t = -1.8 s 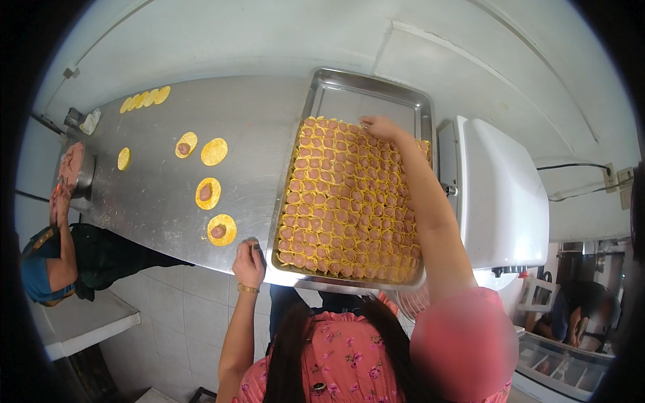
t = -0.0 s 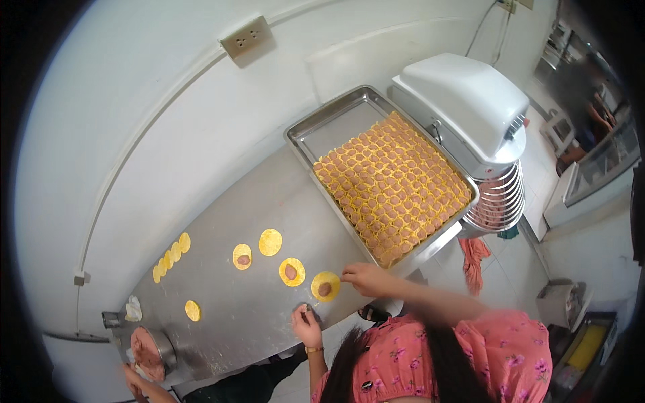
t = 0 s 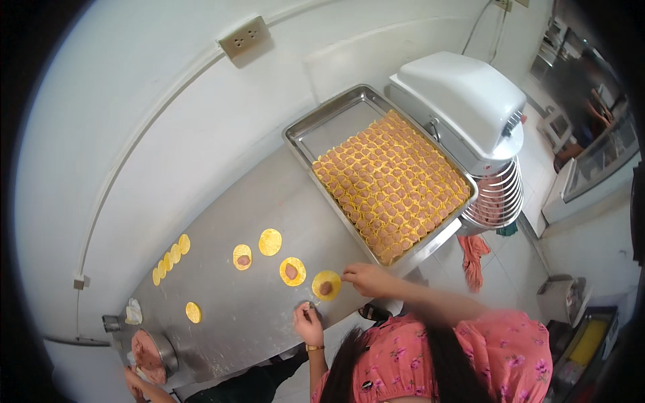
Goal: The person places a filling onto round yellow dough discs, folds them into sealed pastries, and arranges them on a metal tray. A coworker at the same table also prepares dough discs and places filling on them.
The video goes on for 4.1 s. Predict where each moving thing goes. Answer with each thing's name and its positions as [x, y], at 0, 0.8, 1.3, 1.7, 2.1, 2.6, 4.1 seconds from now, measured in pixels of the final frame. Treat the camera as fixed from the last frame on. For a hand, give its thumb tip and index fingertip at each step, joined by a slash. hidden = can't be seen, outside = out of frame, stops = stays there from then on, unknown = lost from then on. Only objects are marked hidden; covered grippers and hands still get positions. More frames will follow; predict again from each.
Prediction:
yellow dough wrapper with meat filling: [326, 285] [330, 280] [331, 279] [332, 278] stops
left hand: [310, 309]/[306, 305] [321, 293]/[317, 291] [320, 290]/[318, 289] [322, 287]/[319, 286] [329, 286]/[322, 276] [323, 276]/[321, 276] [335, 286]/[331, 283]
right hand: [355, 282]/[344, 278] [345, 276]/[345, 270] [345, 270]/[346, 266] [346, 269]/[347, 264] [349, 268]/[341, 263] [346, 270]/[349, 265] [348, 267]/[339, 262]

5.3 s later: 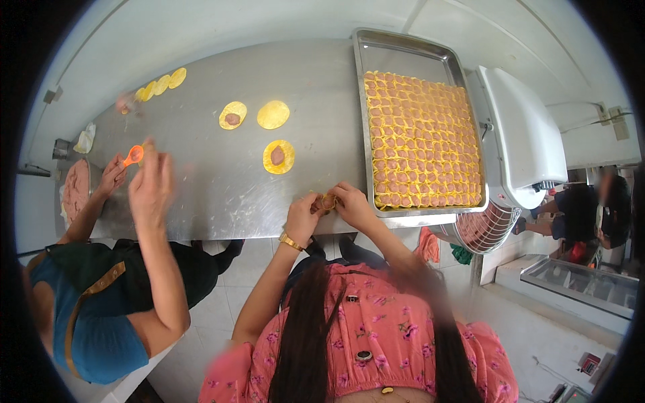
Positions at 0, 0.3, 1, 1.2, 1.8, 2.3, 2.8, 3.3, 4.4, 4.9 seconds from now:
yellow dough wrapper with meat filling: [328, 203] [327, 203] [333, 204] [334, 201] [327, 198] [327, 200] [323, 200] [327, 198] [378, 57] [365, 70]
left hand: [324, 209]/[320, 199] [324, 207]/[320, 195] [324, 210]/[326, 196] [325, 209]/[324, 197] [324, 203]/[323, 191] [320, 207]/[319, 197] [318, 208]/[318, 196] [321, 202]/[319, 193] [265, 205]/[261, 200] [271, 194]/[267, 189]
right hand: [340, 203]/[330, 192] [339, 203]/[333, 192] [337, 209]/[334, 196] [338, 202]/[336, 193] [334, 202]/[329, 191] [334, 200]/[328, 193] [334, 202]/[327, 193] [338, 200]/[333, 189] [375, 63]/[373, 55] [363, 75]/[357, 69]

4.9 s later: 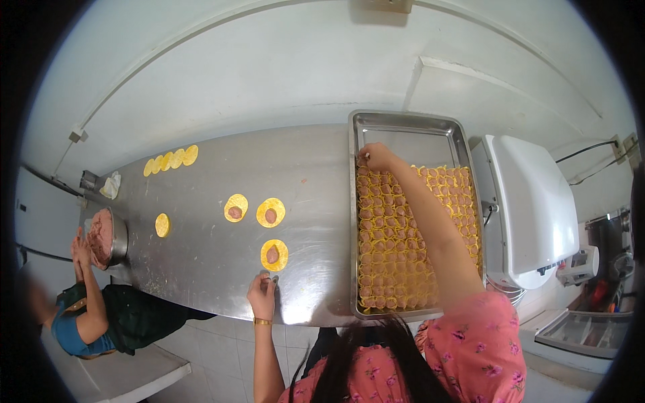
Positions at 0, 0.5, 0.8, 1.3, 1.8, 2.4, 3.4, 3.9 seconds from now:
yellow dough wrapper with meat filling: [274, 255] [274, 255] [274, 255] [275, 253] [261, 272] [263, 282] [281, 295] [287, 296]
left hand: [271, 282]/[267, 277] [269, 284]/[265, 277] [268, 283]/[264, 276] [268, 269]/[262, 266] [250, 271]/[252, 269] [251, 278]/[255, 272] [265, 292]/[270, 285] [270, 295]/[277, 287]
right hand: [363, 163]/[358, 155] [362, 163]/[359, 156] [361, 161]/[357, 155] [374, 150]/[369, 136] [331, 288]/[319, 277] [381, 306]/[373, 292] [382, 266]/[369, 255] [382, 241]/[369, 230]

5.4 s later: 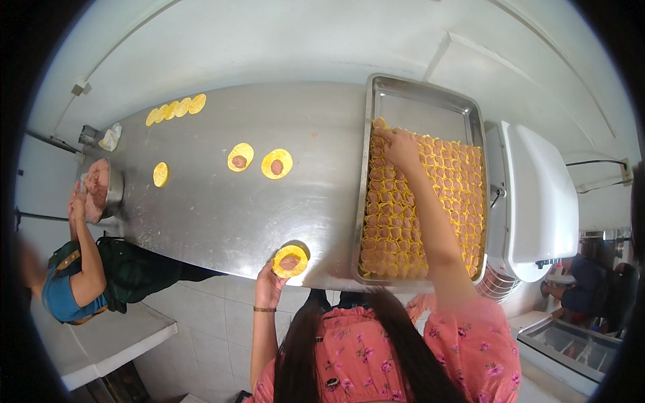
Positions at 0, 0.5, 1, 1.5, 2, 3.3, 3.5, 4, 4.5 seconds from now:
yellow dough wrapper with meat filling: [290, 262] [289, 266] [296, 264] [300, 242] [299, 236] [309, 248] [311, 249] [319, 246] [318, 244]
left hand: [270, 261]/[280, 254] [269, 265]/[279, 259] [279, 261]/[286, 254] [286, 237]/[294, 232] [289, 246]/[286, 235] [302, 256]/[299, 251] [305, 257]/[302, 246] [315, 251]/[313, 240] [317, 251]/[315, 242]
right hand: [389, 142]/[378, 130] [387, 117]/[379, 109] [380, 109]/[376, 104] [307, 237]/[305, 234] [312, 232]/[312, 227] [319, 253]/[312, 238] [320, 250]/[311, 239] [329, 248]/[325, 238] [330, 248]/[323, 235]

